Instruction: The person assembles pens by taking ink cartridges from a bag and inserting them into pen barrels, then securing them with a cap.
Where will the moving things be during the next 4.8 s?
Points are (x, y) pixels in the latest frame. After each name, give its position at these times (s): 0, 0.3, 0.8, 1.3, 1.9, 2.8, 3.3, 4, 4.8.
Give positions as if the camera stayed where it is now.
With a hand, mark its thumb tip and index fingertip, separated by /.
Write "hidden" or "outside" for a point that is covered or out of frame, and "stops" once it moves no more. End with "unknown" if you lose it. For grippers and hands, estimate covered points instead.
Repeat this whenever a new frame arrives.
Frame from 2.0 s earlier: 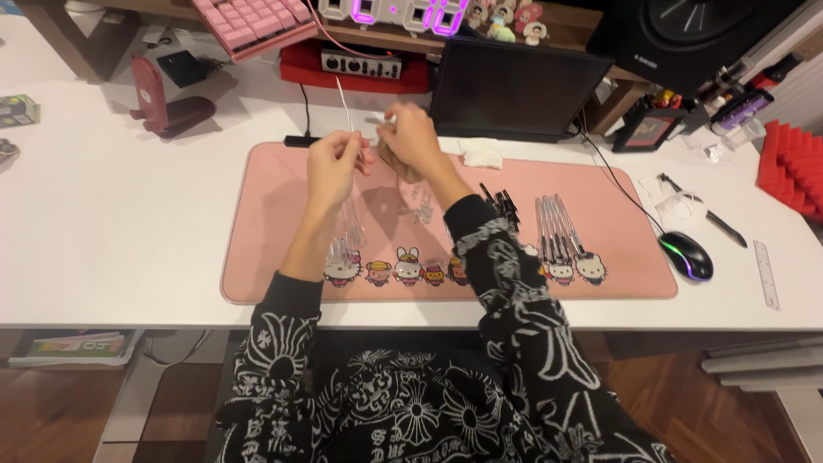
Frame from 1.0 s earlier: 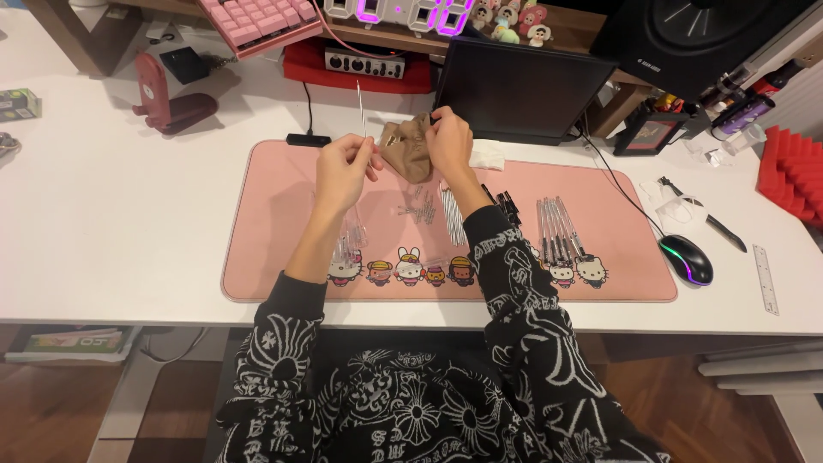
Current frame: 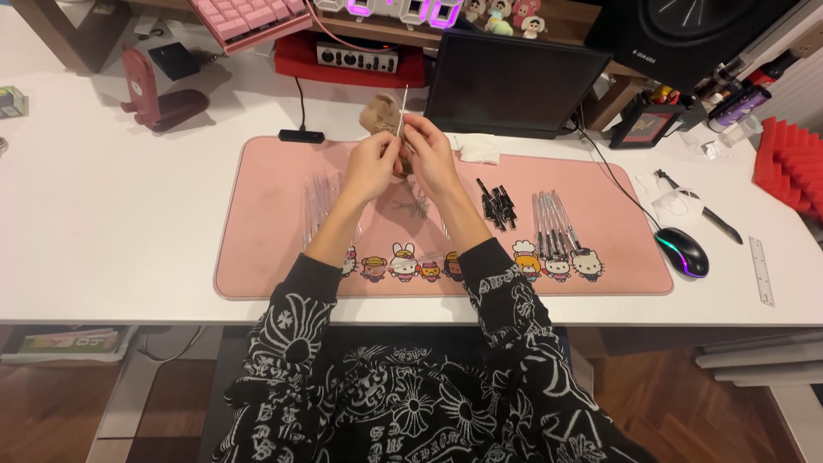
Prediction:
white ink cartridge: (403, 116) (402, 112) (405, 113) (393, 110) (402, 118) (404, 130) stops
brown cloth: (385, 122) (385, 123) (394, 125) (395, 140) (393, 138) (397, 134) stops
left hand: (399, 139)/(405, 157) (397, 137)/(404, 155) (396, 138)/(403, 159) (391, 139)/(397, 153) (392, 150)/(395, 159) (396, 157)/(394, 158) (407, 164)/(403, 165) (405, 157)/(398, 159) (398, 145)/(398, 150)
right hand: (407, 127)/(403, 114) (405, 126)/(404, 111) (411, 125)/(417, 109) (405, 125)/(400, 117) (395, 131)/(389, 133) (400, 129)/(398, 131) (418, 121)/(406, 122) (413, 120)/(404, 119) (413, 120)/(410, 125)

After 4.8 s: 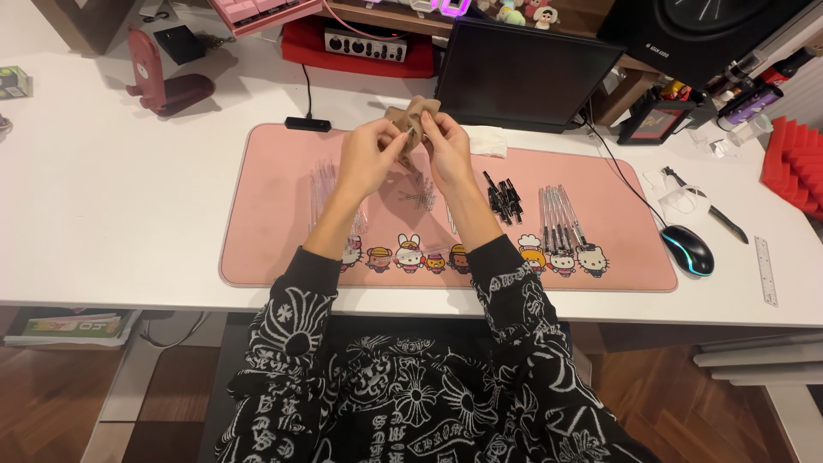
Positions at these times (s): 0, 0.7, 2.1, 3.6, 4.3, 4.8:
white ink cartridge: (413, 129) (412, 124) (377, 111) (413, 118) stops
left hand: (406, 138)/(406, 143) (402, 129)/(403, 135) (380, 107)/(388, 107) (410, 140)/(410, 139) stops
right hand: (422, 114)/(418, 118) (427, 107)/(423, 114) (422, 112)/(420, 116) (413, 121)/(404, 121) stops

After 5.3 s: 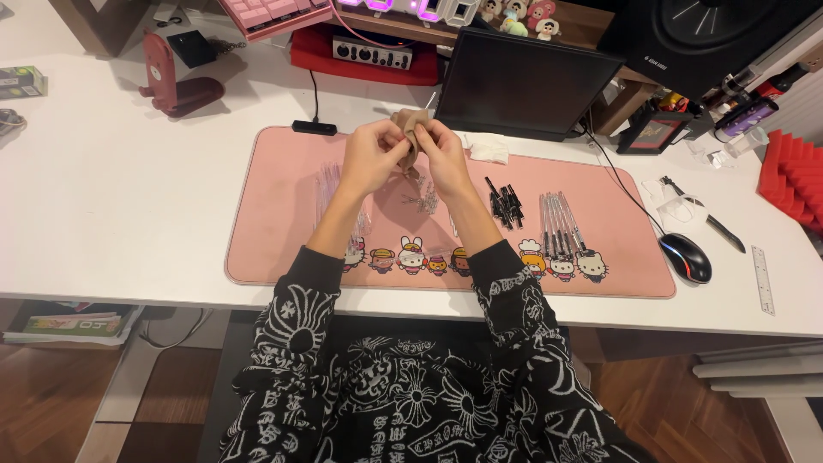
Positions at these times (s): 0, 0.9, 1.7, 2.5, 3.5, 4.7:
white ink cartridge: (418, 122) (420, 122) (425, 125) (427, 128) (401, 120) (389, 118)
left hand: (413, 145)/(410, 143) (412, 149)/(416, 148) (419, 152)/(415, 150) (414, 146)/(413, 144) (389, 116)/(381, 105) (389, 113)/(391, 113)
right hand: (414, 126)/(407, 126) (419, 127)/(411, 129) (420, 122)/(412, 126) (425, 117)/(419, 117) (436, 118)/(433, 122) (421, 119)/(419, 118)

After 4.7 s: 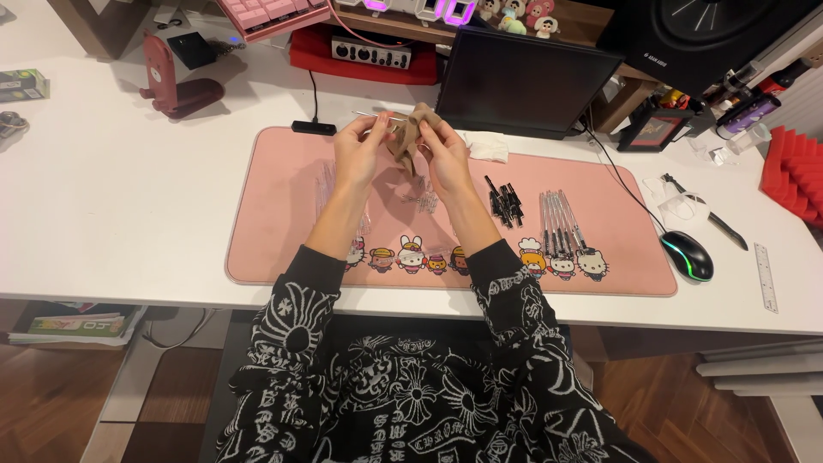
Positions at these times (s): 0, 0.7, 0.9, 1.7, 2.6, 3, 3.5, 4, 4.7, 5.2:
white ink cartridge: (387, 118) (383, 118) (384, 116) (367, 112) (422, 131) (417, 116) (409, 104) (411, 109) (458, 142) (475, 126)
clear pen barrel: hidden hidden hidden hidden hidden hidden (432, 251) (432, 251) (432, 251) (420, 224)
left hand: (387, 113)/(389, 113) (389, 113)/(389, 120) (388, 112)/(391, 114) (388, 113)/(386, 115) (414, 145)/(417, 144) (404, 129)/(406, 130) (397, 116)/(402, 122) (401, 121)/(404, 123) (444, 197)/(441, 202) (443, 254)/(444, 239)
right hand: (419, 118)/(417, 118) (417, 116)/(411, 117) (419, 120)/(414, 120) (402, 124)/(401, 126) (427, 116)/(421, 117) (446, 115)/(442, 119) (428, 121)/(423, 115) (423, 129)/(433, 101) (448, 141)/(441, 131) (472, 131)/(487, 108)

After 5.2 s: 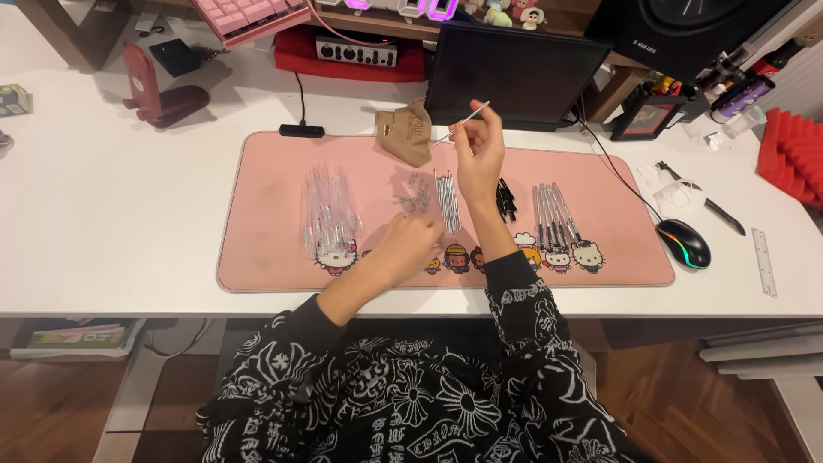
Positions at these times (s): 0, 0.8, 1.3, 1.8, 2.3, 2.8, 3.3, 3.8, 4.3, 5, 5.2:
white ink cartridge: (463, 122) (469, 121) (460, 122) (446, 128) (425, 143) (417, 158) (413, 165) (398, 183) stops
clear pen barrel: (412, 224) (393, 186) (387, 197) (393, 198) (393, 195) (387, 196) (395, 196) (397, 186) stops
left hand: (437, 252)/(438, 237) (392, 144)/(402, 141) (403, 156)/(413, 155) (410, 162)/(417, 164) (410, 160)/(418, 158) (410, 161)/(417, 158) (412, 162)/(419, 157) (409, 155)/(417, 150) (406, 150)/(412, 146) stops
right hand: (460, 126)/(474, 103) (469, 122)/(500, 94) (463, 122)/(492, 91) (449, 129)/(476, 93) (431, 136)/(446, 104) (431, 138)/(437, 115) (431, 138)/(432, 124) (416, 149)/(409, 142) stops

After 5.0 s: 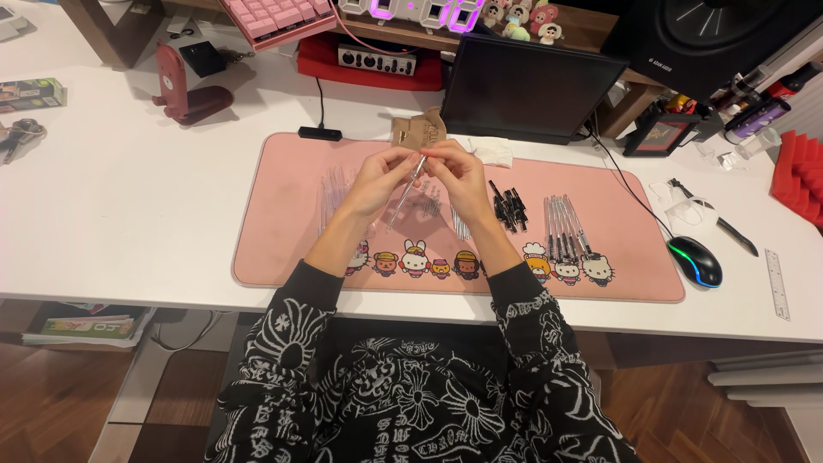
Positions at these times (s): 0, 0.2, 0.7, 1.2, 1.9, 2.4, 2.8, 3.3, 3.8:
white ink cartridge: (409, 188) (409, 188) (407, 189) (421, 201) (416, 242) (412, 268) stops
brown cloth: (418, 131) (418, 131) (418, 131) (418, 131) (418, 131) (418, 131) (418, 131) (418, 131) (403, 142)
clear pen barrel: (408, 190) (408, 191) (406, 192) (421, 201) (416, 242) (412, 268) stops
black pen cap: hidden hidden hidden hidden hidden hidden (455, 156) (406, 125) (379, 119)
left hand: (421, 155)/(428, 153) (421, 155)/(427, 152) (421, 156)/(428, 155) (439, 182)/(440, 176) (446, 267)/(445, 258) (443, 270)/(443, 258) (445, 208)/(440, 201) (402, 142)/(405, 135) (377, 136)/(380, 136)
right hand: (426, 159)/(420, 149) (427, 160)/(420, 149) (429, 158)/(421, 147) (445, 146)/(432, 143) (492, 181)/(501, 181) (489, 176)/(499, 178) (457, 143)/(456, 142) (409, 114)/(405, 112) (421, 134)/(429, 130)

